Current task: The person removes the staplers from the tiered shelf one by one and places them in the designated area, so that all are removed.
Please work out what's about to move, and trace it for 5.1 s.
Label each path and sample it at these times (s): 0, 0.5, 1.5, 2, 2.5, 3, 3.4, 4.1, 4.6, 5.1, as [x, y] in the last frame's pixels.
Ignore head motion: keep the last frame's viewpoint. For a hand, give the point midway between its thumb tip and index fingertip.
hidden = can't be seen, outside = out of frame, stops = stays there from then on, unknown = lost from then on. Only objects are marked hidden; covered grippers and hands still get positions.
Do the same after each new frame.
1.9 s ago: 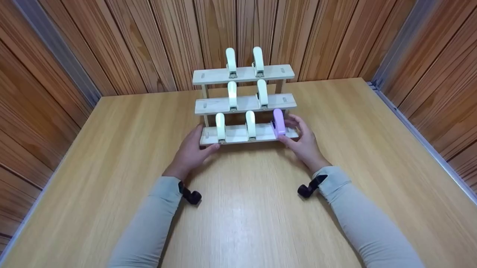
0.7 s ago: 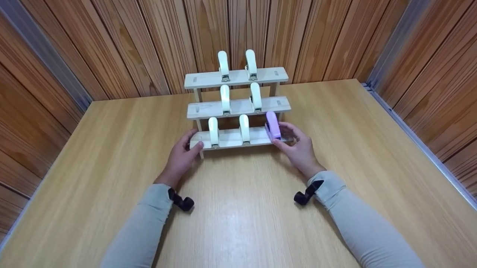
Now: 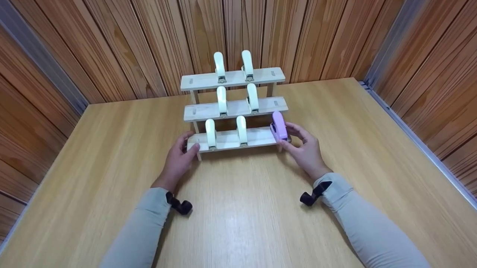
purple stapler: [279, 126] [294, 125] [303, 117] stops
right hand: [285, 132] [300, 131] [308, 123] [306, 121] [305, 125] [305, 125] [309, 118] [284, 124] [269, 128] [255, 133]

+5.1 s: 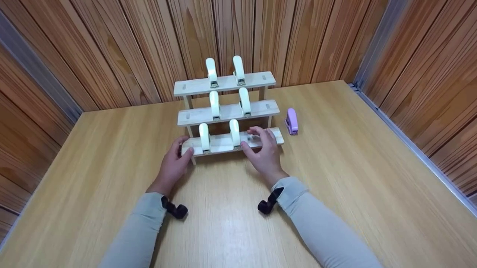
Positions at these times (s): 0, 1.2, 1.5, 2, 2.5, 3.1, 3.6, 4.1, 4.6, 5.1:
pale green stapler: [235, 133] [234, 133] [233, 131] [237, 130] [258, 131] [289, 125] [306, 121] [307, 116] [304, 111] [303, 109]
right hand: [248, 136] [239, 140] [240, 139] [243, 137] [264, 138] [295, 133] [311, 127] [312, 122] [309, 116] [310, 115]

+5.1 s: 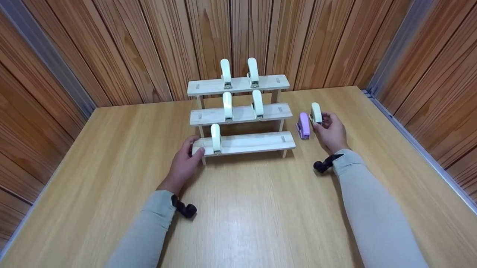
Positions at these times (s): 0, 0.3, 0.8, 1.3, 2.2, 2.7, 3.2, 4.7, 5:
right hand: [322, 120] [320, 120] [321, 121] [324, 114] [299, 125] [271, 135] [252, 141] [220, 145] [220, 144]

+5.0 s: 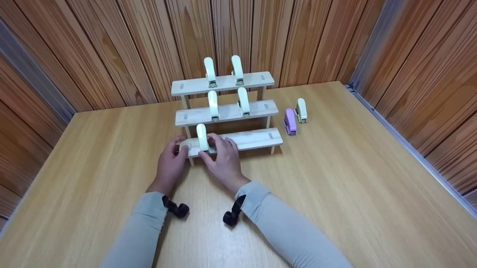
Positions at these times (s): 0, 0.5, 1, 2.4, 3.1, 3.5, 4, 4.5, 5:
pale green stapler: [202, 138] [196, 138] [206, 139] [262, 131] [288, 125] [303, 123] [313, 119] [318, 117] [318, 113]
right hand: [207, 144] [203, 144] [212, 146] [267, 138] [294, 132] [308, 130] [318, 125] [323, 122] [324, 118]

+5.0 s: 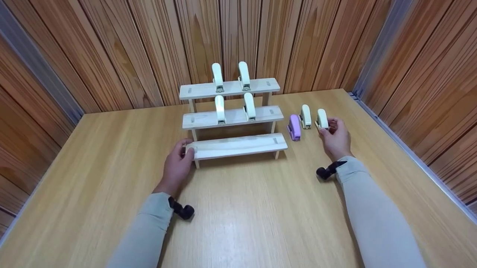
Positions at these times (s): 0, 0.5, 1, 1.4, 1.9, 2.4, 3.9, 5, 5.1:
pale green stapler: [250, 106] [250, 106] [250, 106] [250, 106] [250, 106] [250, 106] [249, 106] [261, 104] [263, 105]
right hand: [328, 125] [326, 121] [326, 120] [326, 121] [327, 116] [311, 108] [255, 113] [268, 110] [270, 111]

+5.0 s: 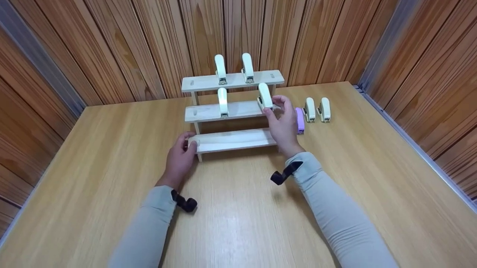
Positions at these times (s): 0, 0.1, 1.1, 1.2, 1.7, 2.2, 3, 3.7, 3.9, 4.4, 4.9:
pale green stapler: [265, 97] [267, 98] [313, 98] [317, 98] [334, 102] [340, 107] stops
right hand: [272, 103] [274, 104] [320, 105] [325, 105] [340, 107] [345, 110] [345, 113] [345, 112] [345, 112] [346, 110] [348, 100]

